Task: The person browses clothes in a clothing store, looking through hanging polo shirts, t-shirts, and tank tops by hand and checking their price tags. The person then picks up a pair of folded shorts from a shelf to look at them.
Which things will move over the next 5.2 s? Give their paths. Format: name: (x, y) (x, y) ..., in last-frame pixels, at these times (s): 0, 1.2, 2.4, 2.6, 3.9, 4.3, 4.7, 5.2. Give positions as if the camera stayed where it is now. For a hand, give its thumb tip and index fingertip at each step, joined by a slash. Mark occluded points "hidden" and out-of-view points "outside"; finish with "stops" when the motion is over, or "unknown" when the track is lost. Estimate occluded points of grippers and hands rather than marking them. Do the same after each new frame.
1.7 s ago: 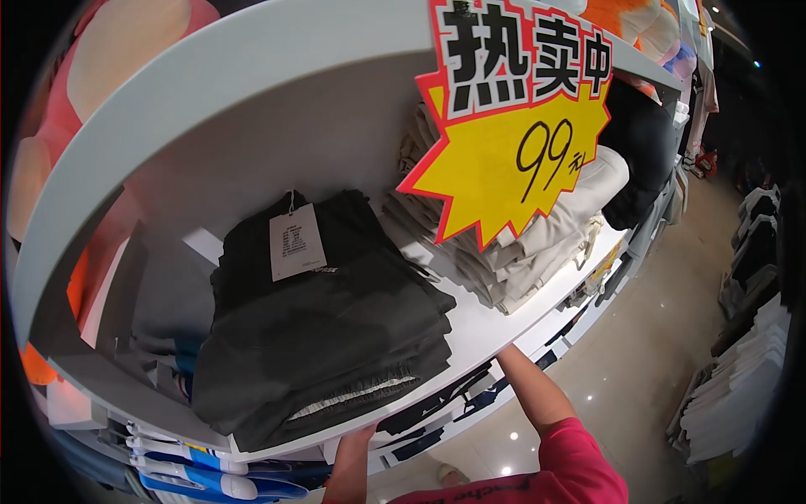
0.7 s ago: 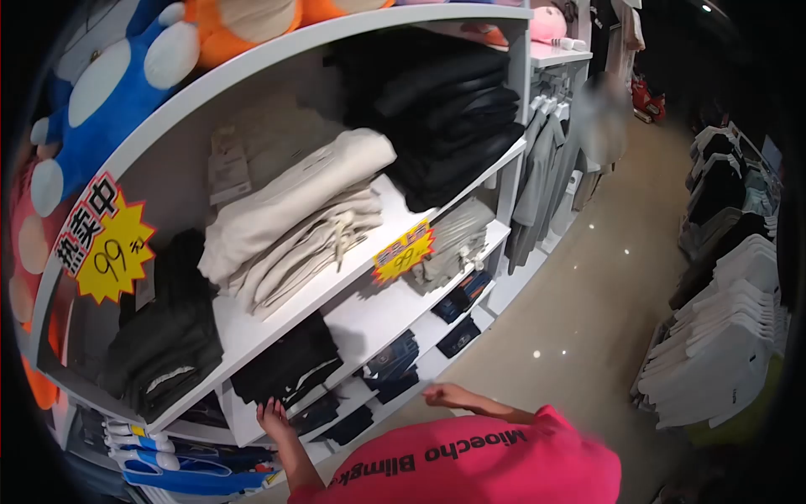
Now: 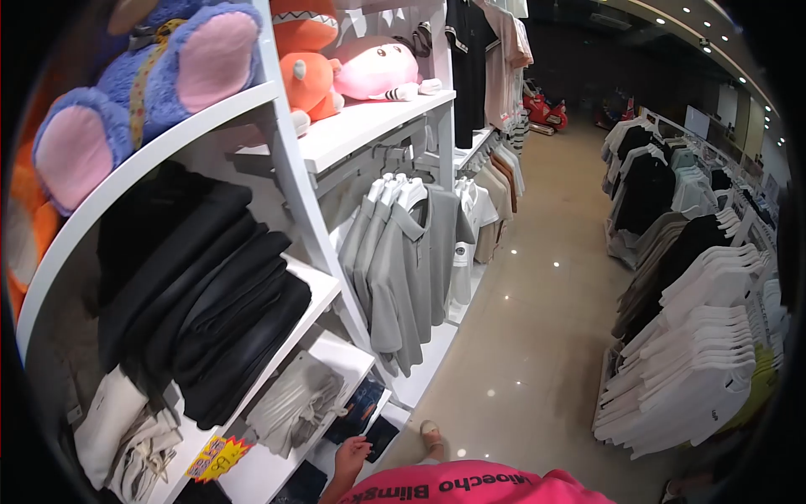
left hand: (367, 446)/(364, 439) (399, 256)/(379, 253) (402, 262)/(382, 255) stops
right hand: (462, 460)/(463, 462) (444, 216)/(434, 209) (459, 235)/(447, 227) (455, 235)/(444, 228) (427, 220)/(427, 216) (433, 221)/(432, 221) (432, 209)/(430, 208) (438, 200)/(437, 197)

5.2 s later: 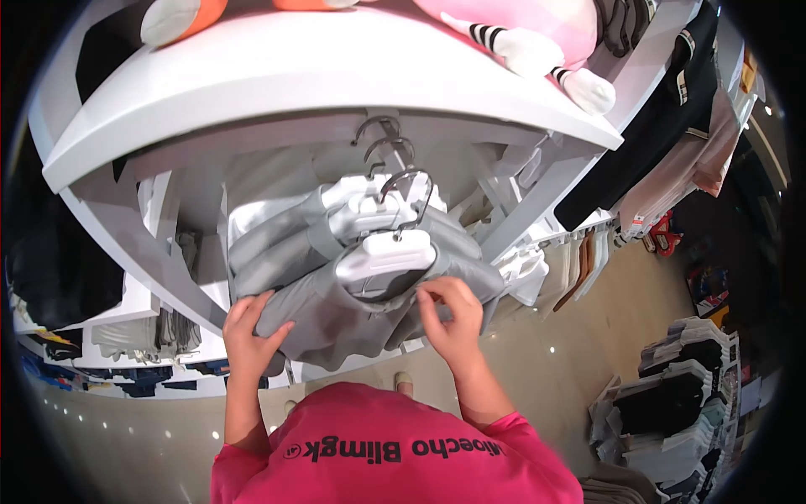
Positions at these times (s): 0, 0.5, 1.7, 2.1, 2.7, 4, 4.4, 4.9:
gray polo shirt on white hanger: (365, 312) (367, 313) (342, 322) (357, 318) stops
beige shirt on white hanger: hidden hidden (579, 269) (579, 269) (588, 264) (590, 258) (602, 276) (637, 294)
left hand: (288, 325)/(267, 293) (302, 314)/(275, 291) (334, 347)/(284, 349) (420, 441)/(404, 443) (460, 406)/(449, 409) (534, 294)/(532, 275) (553, 305)/(549, 288) (597, 292)/(598, 268)
right hand: (425, 294)/(427, 289) (466, 281)/(485, 257) (511, 317)/(510, 295) (536, 369)/(532, 357) (565, 294)/(571, 280) (576, 279)/(577, 274) (595, 309)/(594, 302) (637, 328)/(632, 319)

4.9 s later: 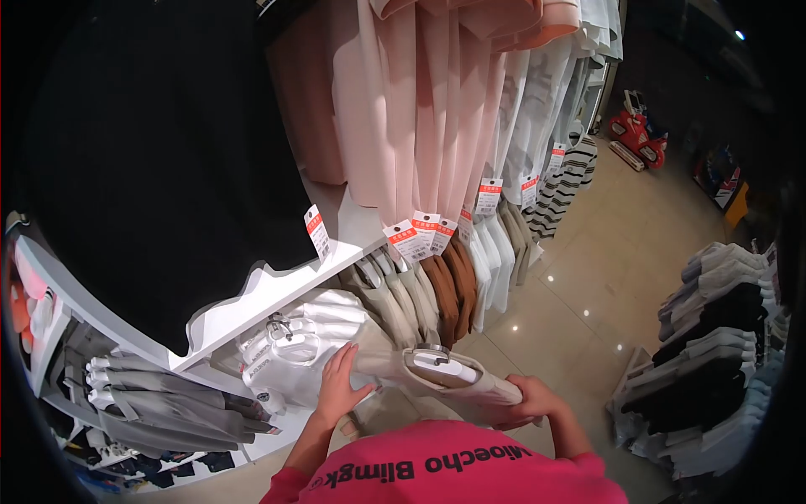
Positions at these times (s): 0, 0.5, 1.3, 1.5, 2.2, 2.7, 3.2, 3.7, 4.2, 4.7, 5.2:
beige shirt on white hanger: (441, 384) (395, 415) (274, 455) (278, 462) (328, 503) outside (351, 497) (354, 485) (340, 485) (346, 490) (325, 503)
left hand: (370, 384)/(354, 348) (314, 381)/(302, 363) (228, 420)/(205, 404) (230, 432)/(208, 416) (281, 483)/(257, 465) (329, 501)/(317, 484) (330, 492)/(318, 477) (338, 497)/(327, 483) (325, 500)/(315, 485) outside/(314, 489) (311, 503)/(302, 489)
right hand: (510, 413)/(505, 392) (496, 401)/(491, 369) (402, 431)/(403, 407) (402, 441)/(403, 419) (455, 448)/(455, 431) (459, 448)/(458, 430) (376, 488)/(366, 481) (371, 486)/(369, 478) (362, 487)/(357, 479) (366, 490)/(361, 481) (357, 498)/(352, 493)

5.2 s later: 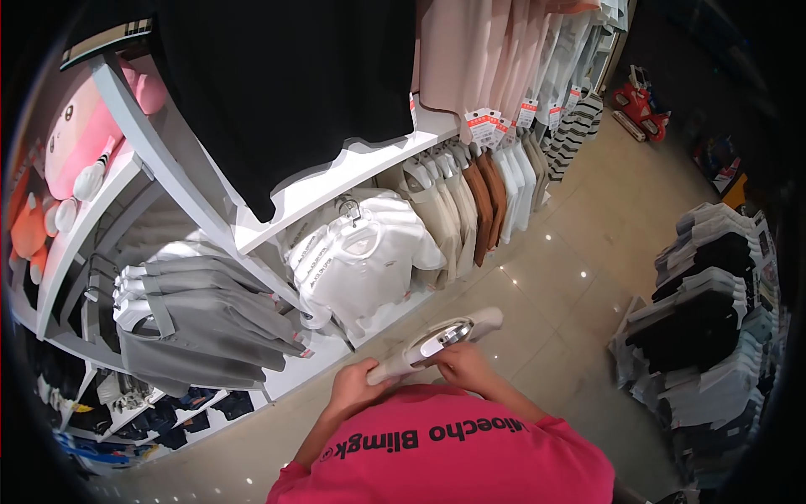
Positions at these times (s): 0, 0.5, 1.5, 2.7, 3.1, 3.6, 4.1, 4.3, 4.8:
beige shirt on white hanger: (431, 349) (447, 339) (492, 237) (454, 218) (443, 213) (428, 201) (419, 206) (419, 212) (423, 225)
left hand: (392, 381)/(379, 369) (409, 357)/(401, 346) (390, 232)/(388, 214) (416, 179)/(396, 190) (408, 174)/(405, 178) (396, 169)/(401, 174) (402, 190)/(399, 192) (407, 225)/(398, 215) (367, 253)/(367, 230)
right hand: (441, 364)/(435, 358) (493, 344)/(492, 322) (535, 271)/(536, 268) (470, 230)/(474, 228) (460, 220)/(464, 219) (439, 204)/(443, 206) (420, 211)/(422, 210) (420, 216)/(421, 215) (427, 230)/(442, 224)

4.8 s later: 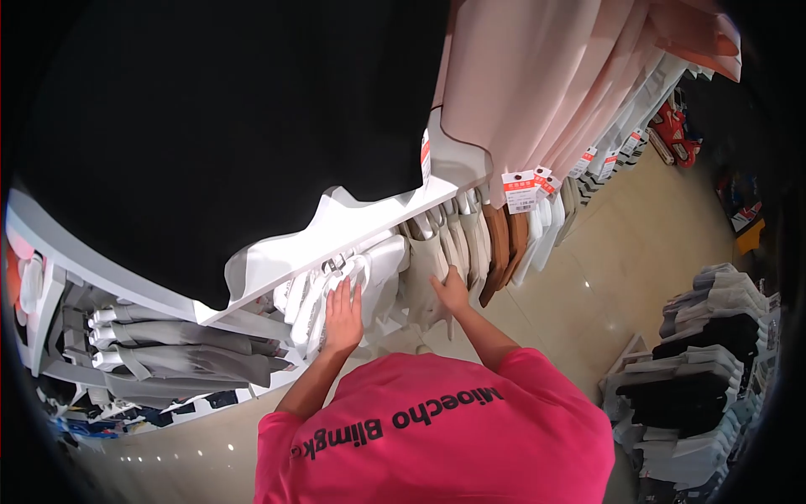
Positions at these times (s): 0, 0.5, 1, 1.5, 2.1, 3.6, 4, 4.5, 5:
beige shirt on white hanger: (426, 271) (429, 271) (432, 264) (432, 264) (432, 264) (431, 266) (429, 259) stops
left hand: (353, 311)/(355, 285) (305, 321)/(302, 295) (303, 319)/(299, 288) (305, 327)/(299, 297) (307, 327)/(300, 297) outside outside outside/(340, 481) (306, 412)/(307, 412)
right hand: (429, 280)/(448, 272) (444, 282)/(458, 257) (418, 296)/(414, 264) (433, 330)/(427, 314) (481, 415)/(479, 414) (436, 296)/(453, 262) (428, 296)/(447, 267) (428, 286)/(444, 274) (428, 276)/(441, 269)

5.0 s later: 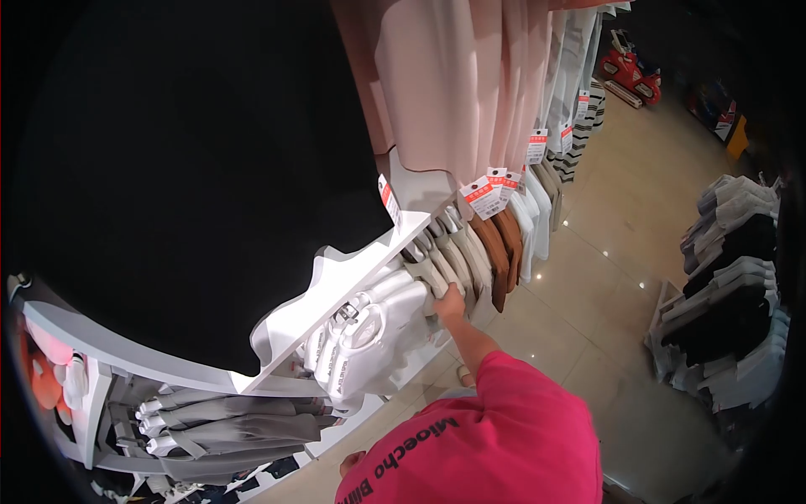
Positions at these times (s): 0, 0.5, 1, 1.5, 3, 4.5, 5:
gray polo shirt on white hanger: (227, 447) (227, 447) (227, 447) (227, 447) (232, 444) (267, 430) (243, 440)
beige shirt on white hanger: (432, 280) (426, 282) (429, 285) (433, 310) stops
left hand: (361, 454)/(362, 455) (356, 460)/(356, 460) (360, 447)/(362, 448) (328, 489)/(332, 486) (175, 470)/(157, 460) (211, 491)/(201, 483) (258, 476)/(255, 465)
right hand: (438, 300)/(448, 289) (430, 302)/(438, 290) (432, 308)/(446, 286) (465, 479)/(473, 469) outside (294, 463)/(296, 466) (226, 476)/(228, 481)

